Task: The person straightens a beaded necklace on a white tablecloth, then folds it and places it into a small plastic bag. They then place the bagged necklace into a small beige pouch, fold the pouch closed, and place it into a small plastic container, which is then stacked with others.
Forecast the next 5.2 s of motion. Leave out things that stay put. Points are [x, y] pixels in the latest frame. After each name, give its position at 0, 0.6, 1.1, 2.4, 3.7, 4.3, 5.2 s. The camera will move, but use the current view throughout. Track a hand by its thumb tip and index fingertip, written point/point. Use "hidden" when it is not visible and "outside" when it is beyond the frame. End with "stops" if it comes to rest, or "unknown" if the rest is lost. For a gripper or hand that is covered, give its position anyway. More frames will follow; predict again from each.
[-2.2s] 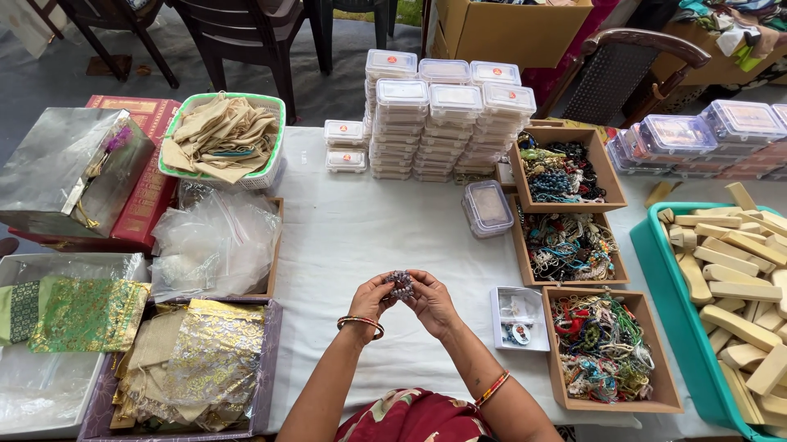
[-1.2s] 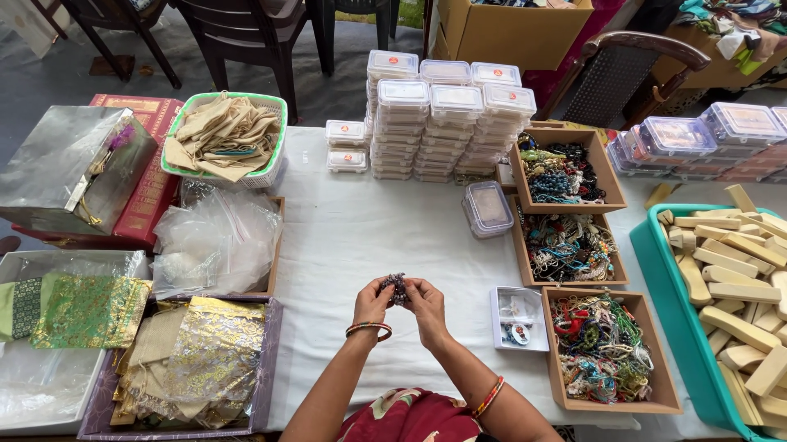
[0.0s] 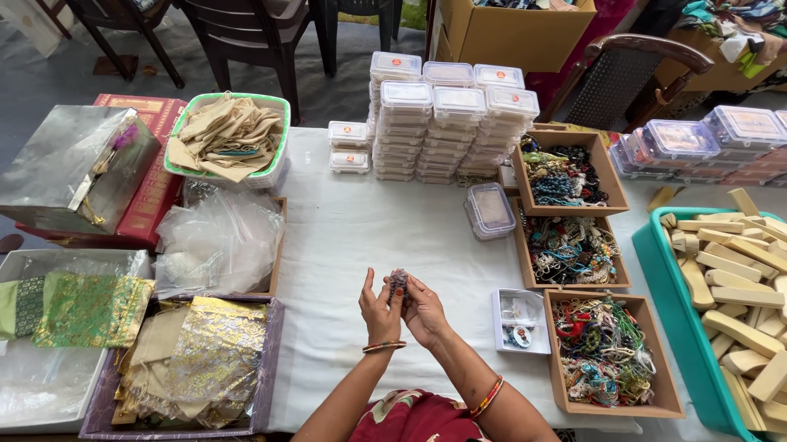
dark purple beaded necklace: [397, 282] [405, 292] [420, 302] [416, 299] [406, 299] [405, 298] [389, 287]
small clear plastic bag: hidden hidden [229, 218] [352, 242] [372, 275] [391, 278] [405, 301]
left hand: [402, 289]/[393, 278] [362, 270]/[338, 251] [237, 228]/[230, 218] [360, 267]/[358, 263] [384, 294]/[387, 292] [384, 300]/[393, 274] [368, 333]/[384, 305]
right hand: [411, 280]/[398, 271] [414, 286]/[401, 278] [430, 296]/[417, 288] [426, 292]/[413, 284] [415, 292]/[402, 287] [420, 286]/[406, 283] [449, 308]/[430, 291]

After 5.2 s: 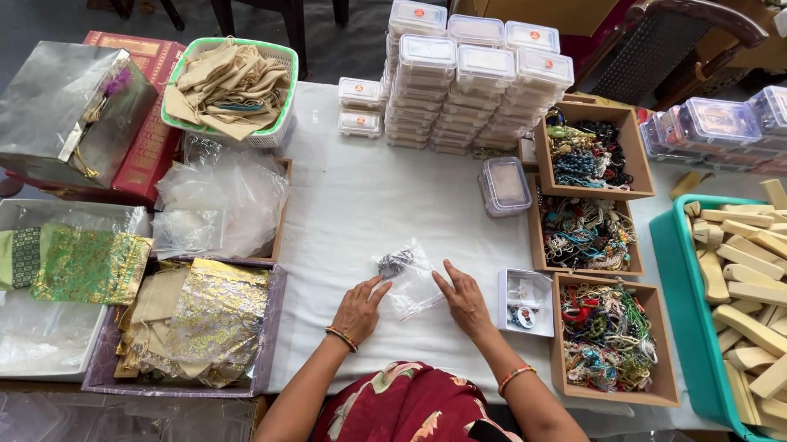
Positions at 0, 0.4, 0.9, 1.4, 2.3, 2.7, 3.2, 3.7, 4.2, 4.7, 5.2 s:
dark purple beaded necklace: [393, 264] [401, 283] [399, 277] [397, 276] [419, 237] [416, 246] [416, 246] [416, 246] [416, 246] [420, 258] [429, 278]
small clear plastic bag: [409, 279] [407, 268] [405, 287] [402, 275] [419, 239] [418, 247] [418, 247] [418, 247] [418, 247] [418, 256] [428, 278]
small beige drawstring pouch: hidden hidden hidden hidden hidden [165, 293] [159, 296] [170, 261] [368, 240] stops
left hand: [370, 308]/[388, 282] [386, 256]/[390, 246] [380, 302]/[391, 292] [389, 282]/[387, 264] [288, 284]/[285, 270] [177, 309]/[149, 299] [159, 306]/[144, 306] [189, 278]/[175, 264] [387, 278]/[390, 269] [405, 275]/[401, 246] [422, 287]/[419, 271]
right hand: [454, 289]/[436, 271] [432, 253]/[422, 241] [435, 302]/[427, 294] [413, 282]/[418, 253] [401, 275]/[408, 243] [407, 284]/[414, 260] [409, 285]/[416, 263] [409, 285]/[417, 259] [424, 289]/[427, 267] [417, 269]/[434, 250] [440, 277]/[441, 262]

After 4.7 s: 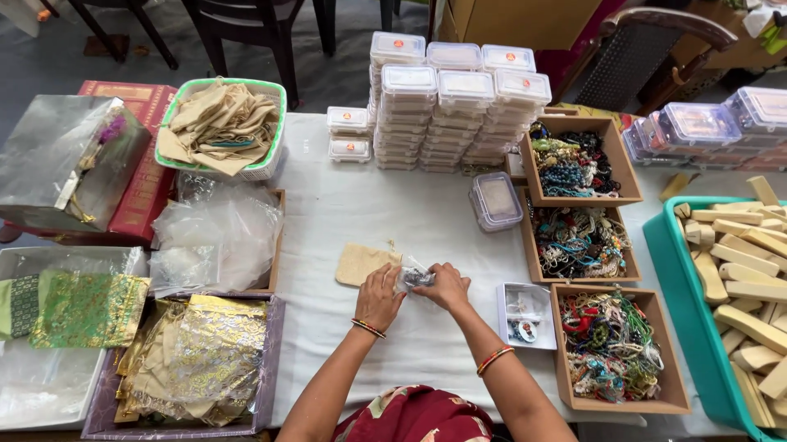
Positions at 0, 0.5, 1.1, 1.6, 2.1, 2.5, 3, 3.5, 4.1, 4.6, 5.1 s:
dark purple beaded necklace: [417, 277] [426, 297] [416, 298] [417, 300] [424, 305] [426, 299] [419, 291] [439, 310] [412, 302] stops
small clear plastic bag: [414, 275] [426, 296] [419, 284] [418, 286] [426, 294] [425, 292] [418, 289] [439, 306] [407, 299] [420, 304] [418, 303]
small beige drawstring pouch: [368, 265] [368, 265] [368, 265] [368, 265] [368, 265] [368, 265] [368, 265] [368, 264] [378, 273] [390, 277] [388, 281]
left hand: [404, 294]/[397, 266] [422, 305]/[417, 289] [399, 287]/[407, 281] [409, 297]/[411, 285] [421, 304]/[428, 292] [424, 299]/[431, 288] [417, 289]/[411, 279] [400, 284]/[390, 266] [391, 296]/[392, 280] [402, 312]/[414, 292] [397, 319]/[411, 297]
right hand: [416, 286]/[431, 266] [437, 294]/[438, 279] [420, 283]/[429, 252] [431, 277]/[434, 256] [445, 270]/[449, 263] [424, 292]/[441, 256] [418, 305]/[427, 277] [445, 302]/[447, 296] [404, 303]/[407, 289] [416, 295]/[427, 292] [413, 297]/[425, 297]

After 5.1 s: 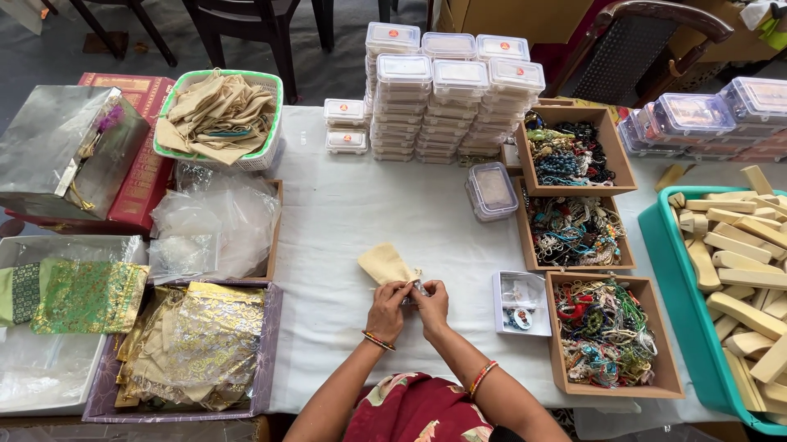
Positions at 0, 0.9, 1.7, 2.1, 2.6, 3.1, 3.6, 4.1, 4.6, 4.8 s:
small beige drawstring pouch: [387, 266] [397, 259] [397, 258] [395, 259] [399, 257] [416, 245] [410, 238] [409, 258] stops
left hand: [396, 305]/[411, 283] [383, 294]/[381, 278] [385, 292]/[387, 284] [384, 294]/[387, 286] [390, 283]/[389, 277] [394, 254]/[395, 249] [396, 260]/[396, 254] [380, 288]/[384, 261] [383, 282]/[385, 281] [388, 278]/[394, 272]
right hand: [412, 284]/[425, 285] [406, 291]/[402, 276] [404, 284]/[401, 265] [408, 270]/[399, 261] [417, 280]/[419, 257] [433, 256]/[426, 244] [430, 259]/[424, 250] [431, 288]/[433, 265] [439, 275]/[433, 276] [420, 279]/[416, 281]

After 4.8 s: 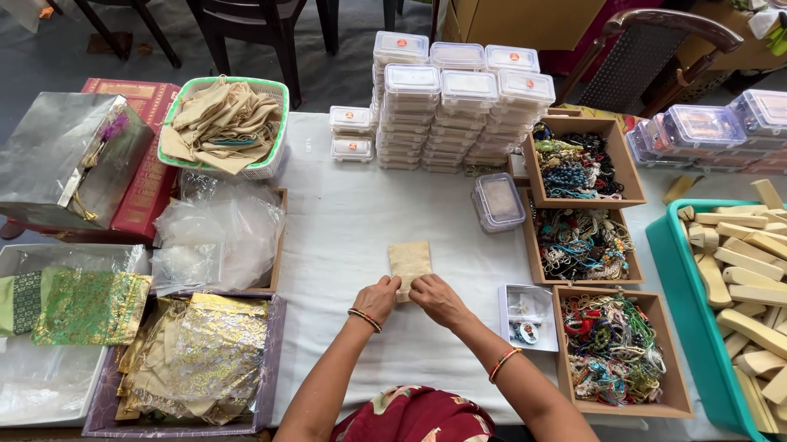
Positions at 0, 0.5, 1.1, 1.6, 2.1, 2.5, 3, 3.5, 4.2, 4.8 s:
small beige drawstring pouch: [409, 266] [411, 264] [409, 271] [418, 308] [412, 289] [413, 286] [399, 285] [398, 278] [399, 276] [415, 302]
left hand: [389, 291]/[395, 285] [406, 285]/[404, 282] [397, 294]/[403, 283] [408, 291]/[410, 278] [402, 276]/[399, 279] [406, 287]/[403, 283] [389, 298]/[392, 294] [388, 275]/[382, 271] [387, 276]/[384, 261] [408, 301]/[405, 293]
right hand: [421, 293]/[417, 295] [424, 299]/[416, 290] [419, 298]/[410, 289] [426, 294]/[421, 286] [426, 280]/[425, 284] [424, 292]/[420, 286] [418, 297]/[409, 288] [411, 278]/[410, 278] [408, 273]/[411, 260] [412, 278]/[410, 272]

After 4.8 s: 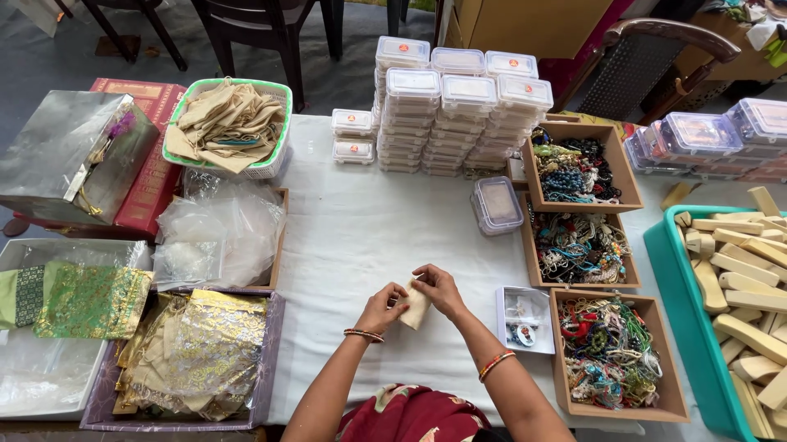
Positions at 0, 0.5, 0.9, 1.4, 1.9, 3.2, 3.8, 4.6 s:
small beige drawstring pouch: [416, 306] [402, 305] [400, 299] [403, 304] [409, 305] [411, 315] [409, 309] [406, 307]
left hand: [408, 305]/[406, 296] [396, 307]/[402, 285] [404, 315]/[400, 285] [402, 316]/[398, 285] [396, 317]/[401, 289] [408, 313]/[408, 298] [406, 309]/[404, 289] [410, 330]/[399, 288]
right hand: [412, 282]/[411, 276] [418, 287]/[416, 288] [405, 293]/[406, 276] [401, 292]/[417, 266] [416, 359]/[415, 340] [408, 285]/[414, 258] [414, 333]/[415, 301] [415, 323]/[413, 308]

